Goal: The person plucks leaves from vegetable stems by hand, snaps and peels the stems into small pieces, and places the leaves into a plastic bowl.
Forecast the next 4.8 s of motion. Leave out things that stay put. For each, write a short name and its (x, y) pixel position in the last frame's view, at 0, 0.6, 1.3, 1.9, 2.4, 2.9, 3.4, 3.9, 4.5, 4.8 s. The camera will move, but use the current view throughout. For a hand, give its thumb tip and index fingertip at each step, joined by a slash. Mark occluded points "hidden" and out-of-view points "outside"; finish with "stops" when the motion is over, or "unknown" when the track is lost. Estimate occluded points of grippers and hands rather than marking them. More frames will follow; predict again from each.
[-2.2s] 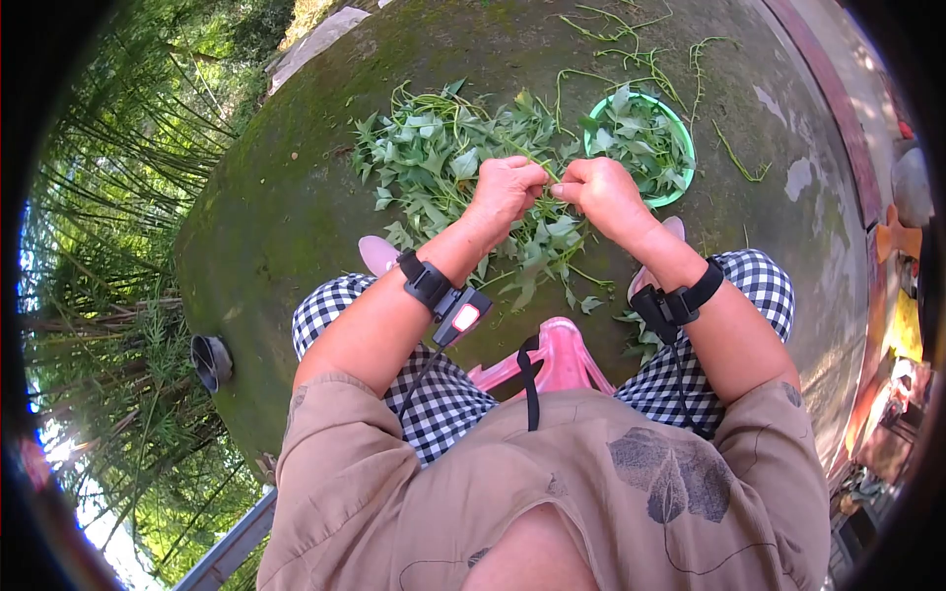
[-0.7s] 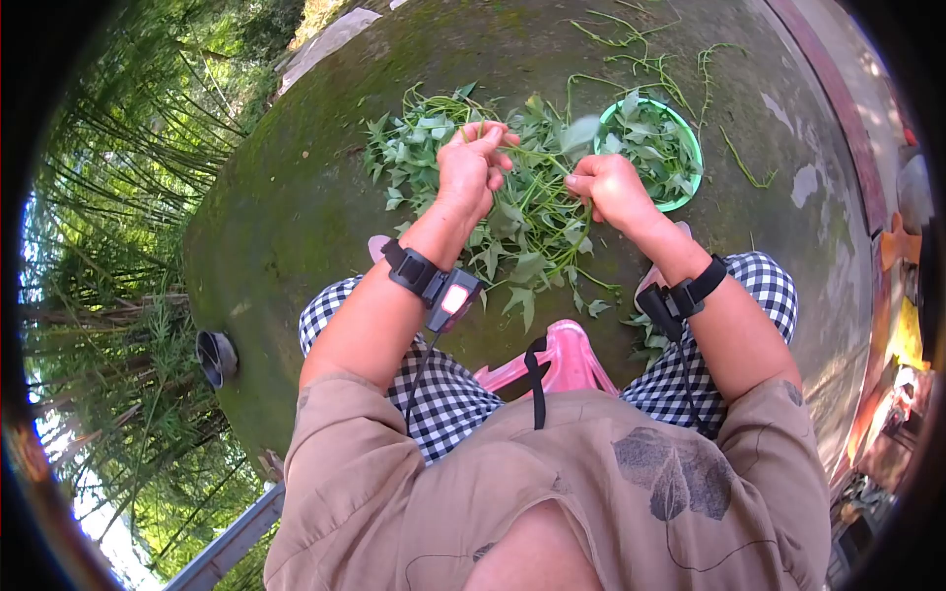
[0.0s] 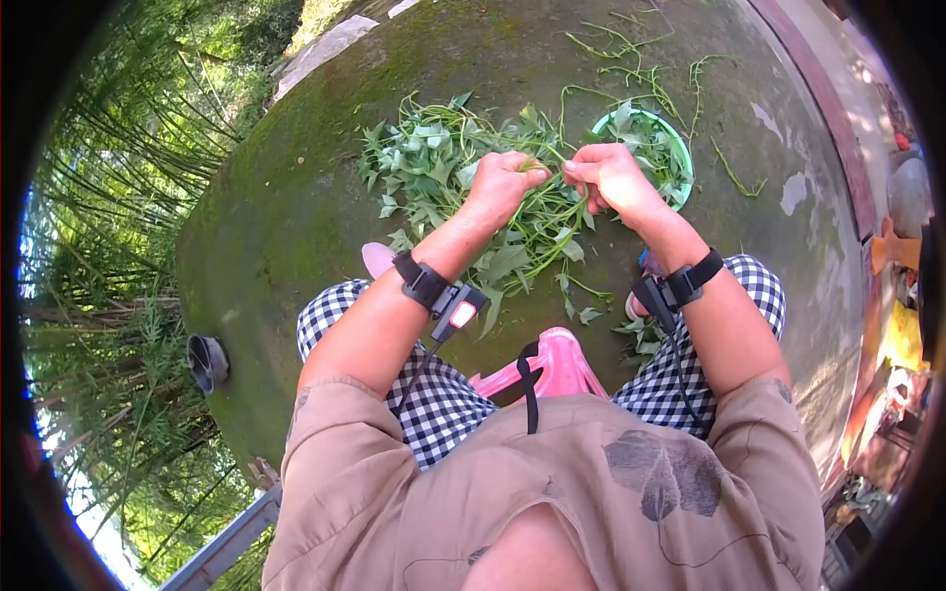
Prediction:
bunch of leafy green stalks: (520, 174) (517, 174) (490, 174) (431, 134) (530, 188) (531, 186) (520, 190) (529, 192) (414, 117) (502, 187)
long green vine stem: (573, 210) (569, 211) (579, 226) (590, 228) (574, 221) (567, 227) (561, 222) (573, 219) (583, 200) (542, 189)
left hand: (546, 173)/(548, 172) (535, 169)/(534, 176) (504, 155)/(510, 155) (454, 101)/(446, 97) (552, 183)/(553, 183) (541, 180)/(542, 190) (536, 176)/(538, 190) (554, 193)/(548, 184) (423, 92)/(430, 84) (529, 180)/(524, 174)
right hand: (568, 165)/(570, 181) (557, 175)/(562, 186) (567, 183)/(566, 190) (587, 183)/(587, 191) (558, 186)/(563, 191) (552, 192)/(560, 193) (550, 195)/(555, 191) (566, 184)/(572, 185) (598, 182)/(601, 191) (554, 155)/(557, 158)

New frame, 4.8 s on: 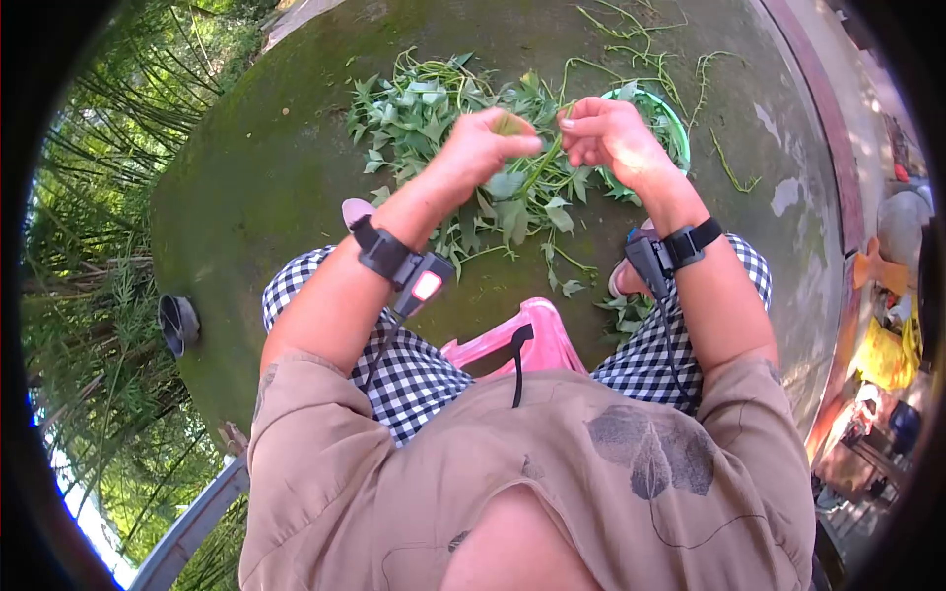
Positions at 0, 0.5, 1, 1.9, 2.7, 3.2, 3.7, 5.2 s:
bunch of leafy green stalks: (507, 148) (527, 152) (508, 150) (527, 140) (523, 145) (534, 165) (535, 162) (554, 178)
long green vine stem: (548, 155) (562, 123) (602, 253) hidden hidden hidden hidden hidden
left hand: (537, 143)/(532, 137) (554, 152)/(544, 138) (529, 134)/(534, 135) (549, 124)/(554, 135) (543, 146)/(548, 128) (563, 155)/(563, 162) (556, 156)/(554, 163) (573, 177)/(569, 182)
right hand: (565, 121)/(567, 125) (563, 118)/(573, 129) (601, 128)/(604, 137) (632, 95)/(633, 95) (598, 129)/(600, 134) (596, 125)/(596, 122) (582, 151)/(581, 148) (580, 171)/(573, 175)

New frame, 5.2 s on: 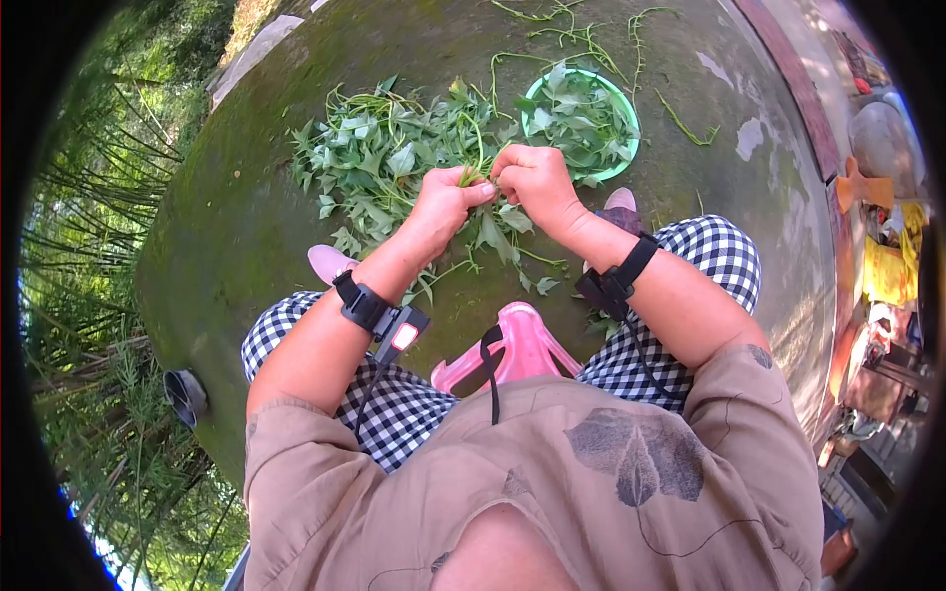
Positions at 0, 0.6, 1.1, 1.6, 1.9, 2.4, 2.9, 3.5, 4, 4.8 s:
bunch of leafy green stalks: (479, 189) (455, 197) (463, 190) (443, 190) (454, 191) (419, 174) (429, 172) (429, 177) (456, 198) (470, 213)
left hand: (497, 183)/(495, 189) (475, 187)/(474, 188) (481, 183)/(481, 184) (463, 177)/(461, 183) (477, 184)/(471, 191) (430, 158)/(437, 160) (448, 157)/(451, 162) (449, 172)/(456, 161) (475, 202)/(480, 197) (488, 221)/(489, 225)
right hand: (504, 175)/(499, 180) (602, 103)/(595, 100) (498, 173)/(490, 168) (475, 185)/(479, 177) (480, 171)/(482, 166) (499, 207)/(496, 200) (524, 181)/(521, 167) (547, 146)/(551, 140) (489, 188)/(465, 172) (491, 208)/(499, 209)

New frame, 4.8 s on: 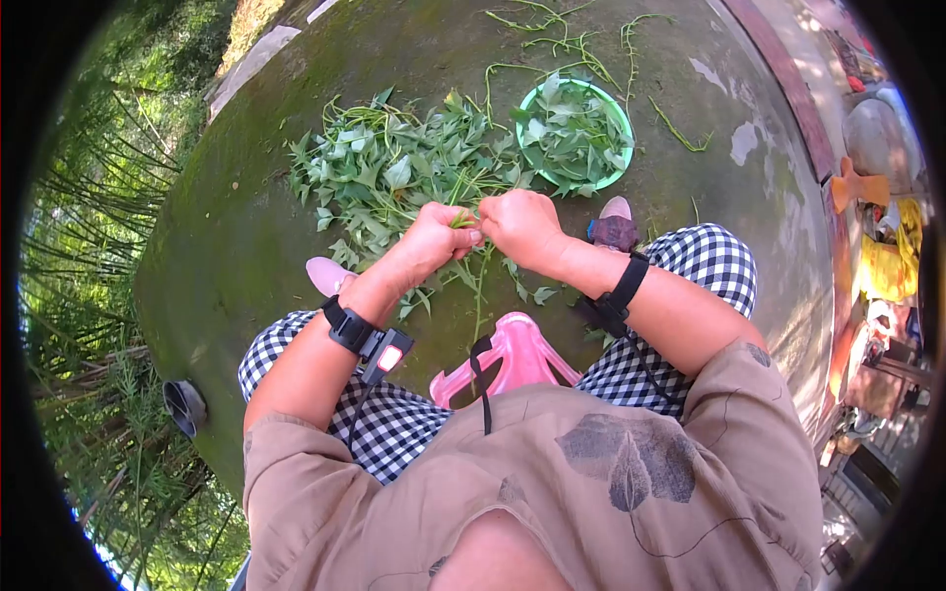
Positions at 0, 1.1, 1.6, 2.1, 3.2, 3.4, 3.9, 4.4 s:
bunch of leafy green stalks: (464, 228) (447, 231) (447, 230) (426, 256) (434, 245) stops
left hand: (483, 235)/(483, 239) (457, 189)/(474, 190) (453, 184)/(465, 178) (439, 222)/(454, 228) (453, 221)/(466, 227) unknown
right hand: (485, 222)/(493, 223) (497, 155)/(500, 153) (485, 191)/(495, 196) (585, 118)/(580, 116) (581, 108)/(582, 106) (575, 114)/(578, 114) (584, 106)/(583, 103) (564, 131)/(572, 123)

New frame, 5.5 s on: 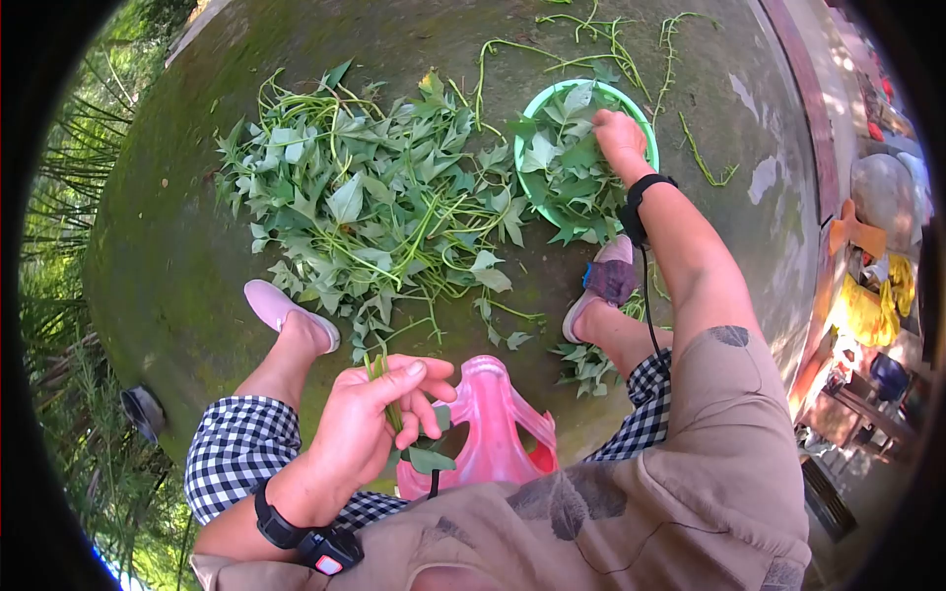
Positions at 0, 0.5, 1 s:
bunch of leafy green stalks: (395, 414) (419, 478) outside
broad green leaf: (582, 106) (704, 124) (579, 574)
left hand: (417, 365)/(443, 375) (455, 463)/(474, 456) outside
right hand: (598, 131)/(595, 121) (714, 148)/(717, 158) (610, 578)/(604, 577)

